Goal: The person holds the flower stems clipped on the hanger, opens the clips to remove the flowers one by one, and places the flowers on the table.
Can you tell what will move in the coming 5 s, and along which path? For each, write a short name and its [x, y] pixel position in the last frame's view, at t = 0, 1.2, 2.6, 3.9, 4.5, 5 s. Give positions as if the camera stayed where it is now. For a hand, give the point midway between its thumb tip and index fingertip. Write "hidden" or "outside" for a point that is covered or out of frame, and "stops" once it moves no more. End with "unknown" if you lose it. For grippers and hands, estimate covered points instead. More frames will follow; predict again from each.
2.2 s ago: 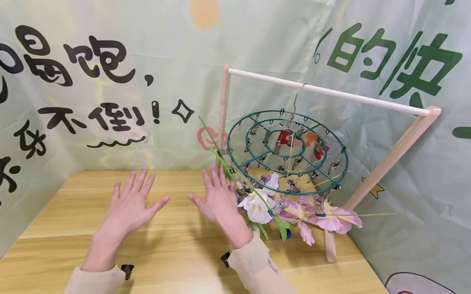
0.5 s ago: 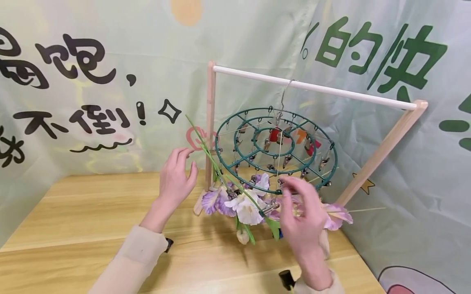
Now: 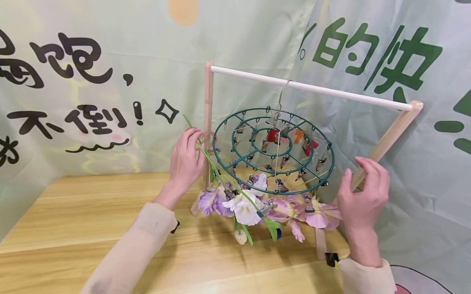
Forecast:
wooden rack with white rail: [296, 153] [285, 150] [211, 140] [190, 136] stops
round green clip hanger: [273, 149] [264, 147] [207, 140] [187, 137] stops
pink iris flower: [286, 210] [278, 206] [216, 202] [185, 201] [191, 201] [192, 201]
pink iris flower: [324, 215] [316, 208] [255, 198] [233, 199] stops
left hand: [204, 138] [203, 123] [136, 125] [114, 120] [117, 121] [109, 127]
right hand: [360, 163] [369, 155] [294, 125] [272, 119] [274, 120] [276, 128]

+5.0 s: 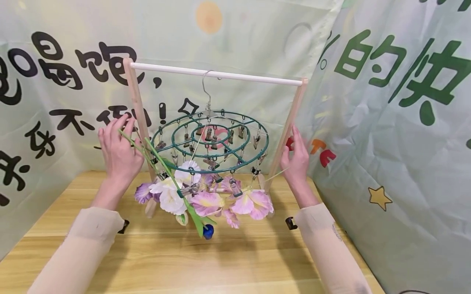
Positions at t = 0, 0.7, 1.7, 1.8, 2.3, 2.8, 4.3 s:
pink iris flower: [208, 203] [208, 203] [208, 203] [208, 203] hidden hidden [220, 219]
left hand: [136, 127] [122, 148] [182, 178] [190, 180] [222, 186] [235, 181] [240, 182]
right hand: [294, 136] [305, 158] [284, 193] [280, 196] [264, 208] [242, 212] [239, 205]

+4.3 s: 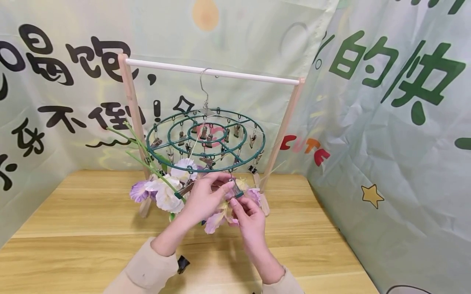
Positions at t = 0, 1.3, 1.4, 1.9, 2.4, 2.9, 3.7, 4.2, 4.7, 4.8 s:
pink iris flower: [216, 217] [219, 217] [219, 217] [220, 217] [228, 216] [254, 221] [284, 233] [287, 236] stops
right hand: [236, 203] [236, 205] [236, 205] [242, 205] [254, 204] [279, 205] [297, 207] [293, 212] [292, 215] [292, 216]

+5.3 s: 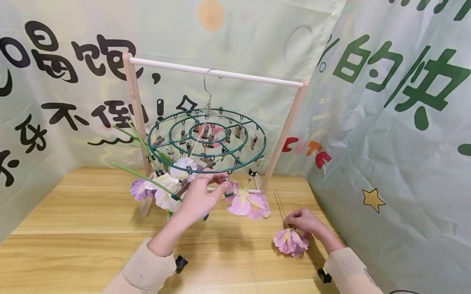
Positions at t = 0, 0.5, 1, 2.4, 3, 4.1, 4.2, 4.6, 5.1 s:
left hand: [233, 180] [232, 180] [231, 181] [257, 180] [258, 174] stops
right hand: [290, 223] [289, 225] [292, 221] [294, 176] [275, 162] stops

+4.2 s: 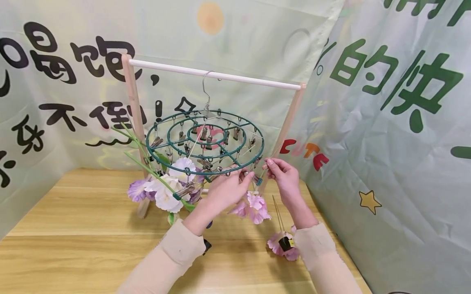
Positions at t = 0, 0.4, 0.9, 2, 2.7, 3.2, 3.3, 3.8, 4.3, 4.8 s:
pink iris flower: [253, 207] [254, 209] [253, 207] [259, 211] [269, 216] [272, 226] [272, 229] [273, 240] [273, 248] [276, 249]
left hand: [256, 179] [256, 177] [256, 175] [256, 175] [250, 174] [249, 175] [249, 176] [247, 172] stops
right hand: [271, 161] [272, 161] [271, 161] [275, 162] [284, 166] [281, 177] [278, 181] [274, 197] [273, 209] [273, 216]

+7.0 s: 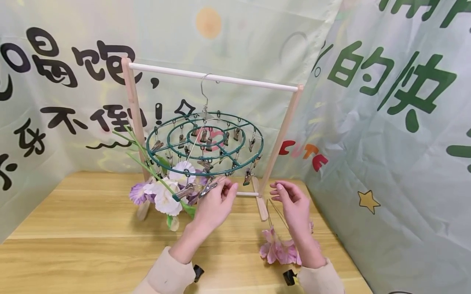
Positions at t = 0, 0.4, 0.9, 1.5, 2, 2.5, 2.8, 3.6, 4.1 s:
left hand: [241, 188] [223, 187] [208, 174] [208, 169] [211, 174] [218, 177] [220, 178] stops
right hand: [281, 184] [265, 187] [245, 183] [233, 173] [233, 174] [238, 169] stops

